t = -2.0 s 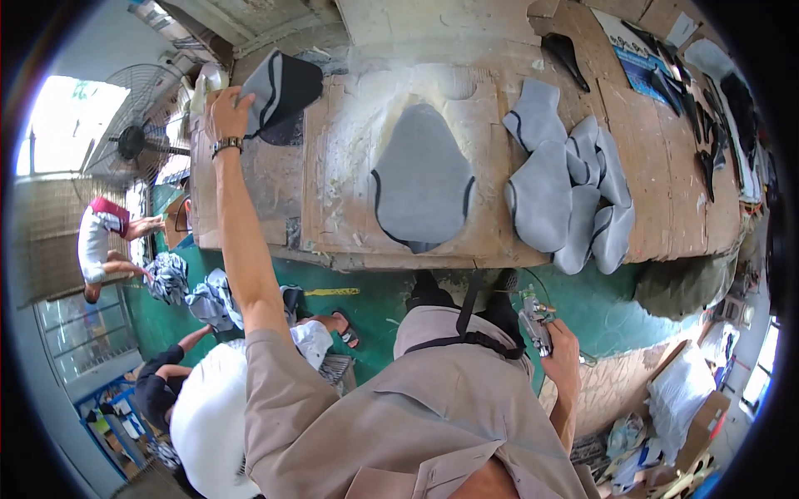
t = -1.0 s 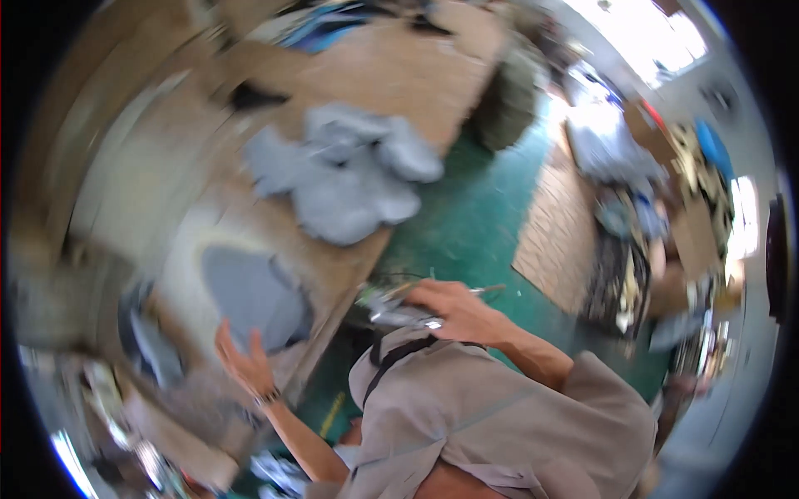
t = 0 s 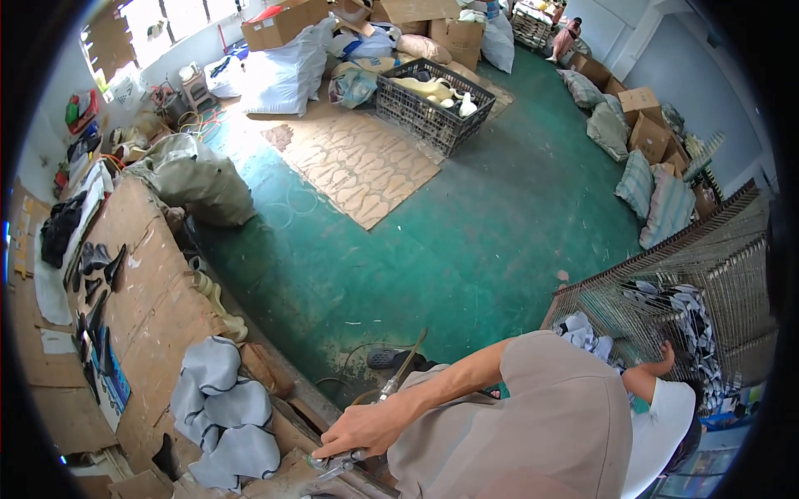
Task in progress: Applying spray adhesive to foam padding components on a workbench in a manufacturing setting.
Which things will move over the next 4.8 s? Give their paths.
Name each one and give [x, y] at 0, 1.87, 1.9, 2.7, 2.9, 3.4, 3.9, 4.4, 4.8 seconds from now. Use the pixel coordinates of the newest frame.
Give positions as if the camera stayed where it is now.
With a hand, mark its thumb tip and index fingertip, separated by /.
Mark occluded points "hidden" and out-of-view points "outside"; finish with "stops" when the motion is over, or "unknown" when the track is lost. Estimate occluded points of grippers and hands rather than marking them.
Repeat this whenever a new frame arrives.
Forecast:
metal spray gun with green collar: [335, 464] [300, 495] [301, 494] [289, 488] outside outside outside outside outside
left hand: [316, 493]/outside [449, 406]/[447, 405] [449, 409]/[447, 409] [464, 423]/[465, 420] [456, 426]/[455, 424] [437, 448]/[434, 447] [444, 443]/[441, 441] [416, 476]/[413, 475] outside
right hand: [358, 454]/[317, 454] [317, 489]/[303, 495] [318, 491]/[301, 496] [308, 481]/[272, 496] outside outside outside outside [478, 494]/outside

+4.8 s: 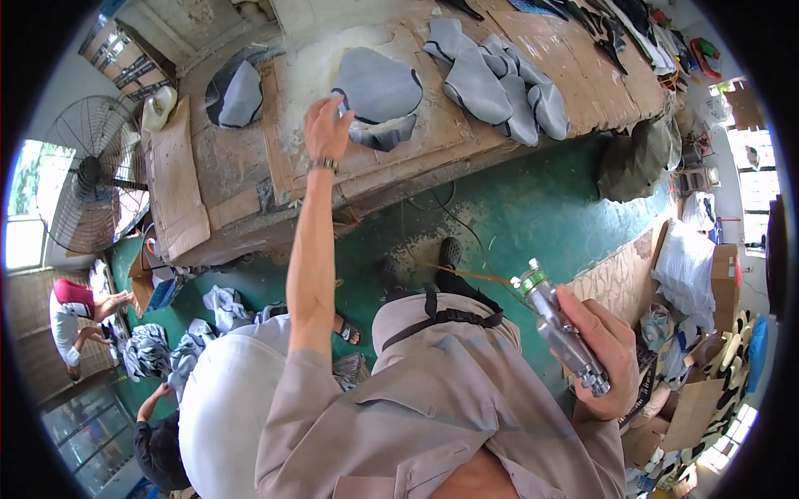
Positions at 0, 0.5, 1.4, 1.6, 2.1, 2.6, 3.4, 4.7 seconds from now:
metal spray gun with green collar: [561, 328] [576, 285] [625, 205] [623, 183] [603, 152] [627, 194] [651, 206] [464, 133]
gray saddle cover with black trim: [377, 85] [374, 85] [378, 86] [379, 82] [379, 82] [379, 82] [378, 85] [193, 71]
left hand: [349, 118]/[339, 103] [351, 95]/[349, 86] [346, 104]/[345, 85] [341, 120]/[332, 99] [370, 265]/[367, 261] [373, 275]/[371, 269] [349, 116]/[344, 107] [163, 73]/[158, 71]
right hand: [564, 364]/[566, 283] [577, 316]/[576, 239] [628, 223]/[622, 182] [626, 203]/[618, 160] [606, 177]/[593, 131] [628, 215]/[623, 166] [651, 234]/[637, 190] [464, 147]/[461, 110]

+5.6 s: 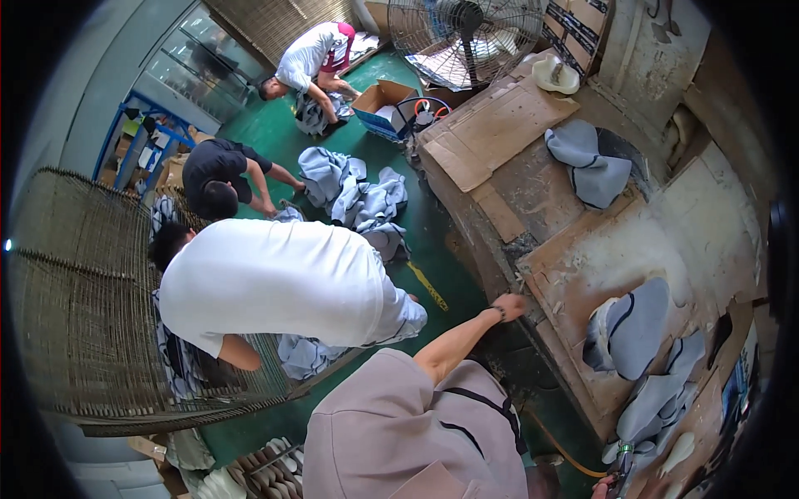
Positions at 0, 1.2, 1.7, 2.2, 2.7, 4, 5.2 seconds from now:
metal spray gun with green collar: [621, 469] outside outside outside outside outside outside
left hand: [522, 310]/[528, 303] [469, 336]/[472, 332] [457, 335]/[461, 333] [466, 336]/[469, 335] [542, 303]/[545, 300] [615, 300]/[626, 286] [533, 329]/[537, 322]
right hand: [601, 477]/[624, 457] outside outside outside/[563, 495] outside outside outside

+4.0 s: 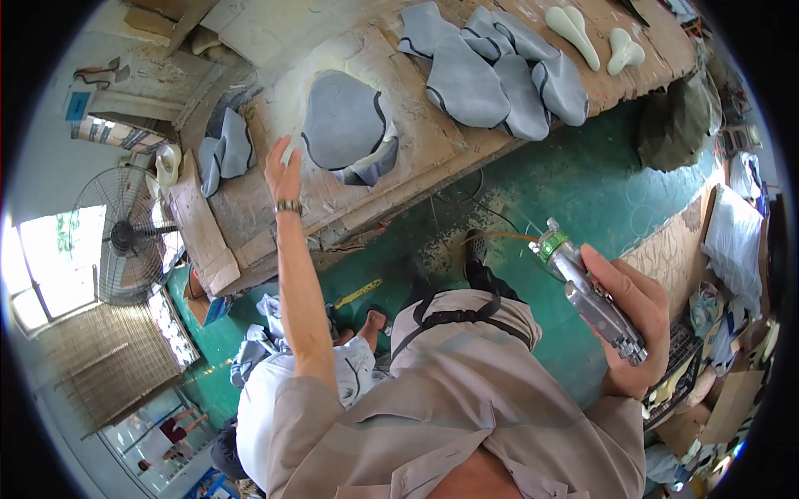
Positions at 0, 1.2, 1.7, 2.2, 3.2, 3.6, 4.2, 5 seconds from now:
metal spray gun with green collar: [589, 293] [551, 236] [587, 287] [592, 275] [368, 238] [321, 224] [389, 276] [501, 339]
gray saddle cover with black trim: [342, 120] [342, 120] [341, 120] [340, 120] [183, 168] [194, 192] stops
left hand: [305, 154]/[295, 139] [340, 239]/[336, 232] [322, 166]/[310, 150] [323, 139]/[319, 134] [153, 175]/[150, 172] [196, 217]/[183, 212] [327, 254]/[318, 245] [376, 281]/[374, 274]
right hand: [586, 330]/[590, 243] [550, 296]/[537, 209] [594, 323]/[582, 237] [596, 291]/[578, 237] [367, 261]/[361, 196] [325, 247]/[315, 191] [400, 309]/[376, 216] [507, 364]/[494, 287]

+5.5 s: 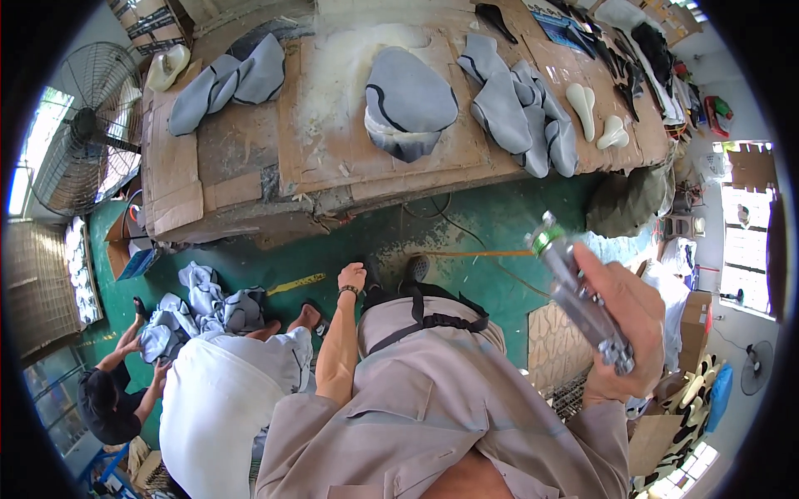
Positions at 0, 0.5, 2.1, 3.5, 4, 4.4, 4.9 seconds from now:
metal spray gun with green collar: [581, 294] [469, 322] [500, 370] [629, 283] [639, 240] [635, 248] [637, 253]
gray saddle cover with black trim: [412, 90] [412, 90] [412, 90] [420, 103] [426, 99] stops
left hand: [362, 269]/[360, 263] [396, 238]/[398, 236] [369, 276]/[369, 272] [374, 129]/[372, 114] [346, 175]/[333, 161] [345, 246]/[340, 239] [347, 194]/[342, 185]
right hand: [580, 317]/[587, 243] [478, 332]/[496, 273] [499, 390]/[515, 329] [625, 300]/[631, 258] [638, 257]/[640, 215] [637, 267]/[637, 219] [635, 282]/[629, 246]

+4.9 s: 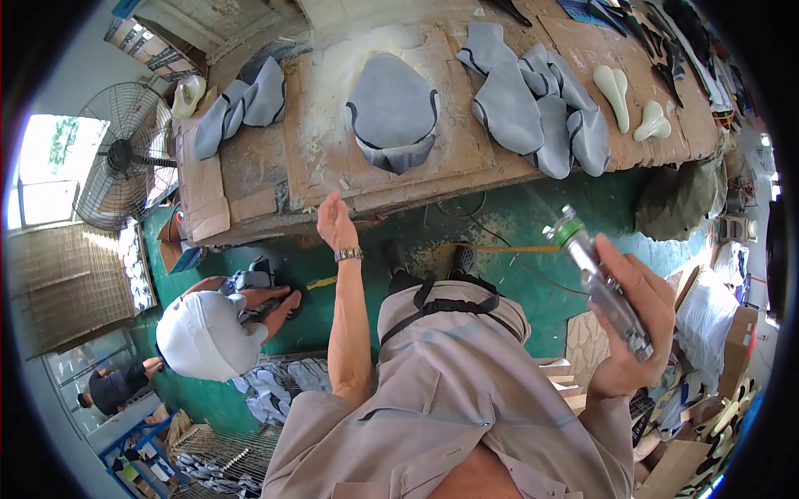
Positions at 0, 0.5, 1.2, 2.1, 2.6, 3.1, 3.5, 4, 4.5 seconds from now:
metal spray gun with green collar: [599, 284] [635, 273] [503, 240] [270, 212] [313, 229] [477, 276] [549, 348] [503, 339] [340, 417]
gray saddle cover with black trim: [392, 102] [395, 99] [305, 101] [173, 197] [215, 190] stops
left hand: [340, 200]/[336, 192] [362, 123]/[359, 113] [269, 105]/[266, 99] [172, 214]/[165, 208] [213, 227]/[197, 215] [308, 279]/[300, 271] [340, 313]/[335, 308] [340, 291]/[337, 284] [342, 312]/[342, 306]
right hand: [591, 326]/[583, 274] [629, 308]/[630, 261] [484, 268]/[511, 197] [271, 229]/[268, 187] [312, 253]/[311, 201] [473, 299]/[484, 219] [547, 366]/[564, 306] [495, 361]/[524, 285] [345, 437]/[341, 379]

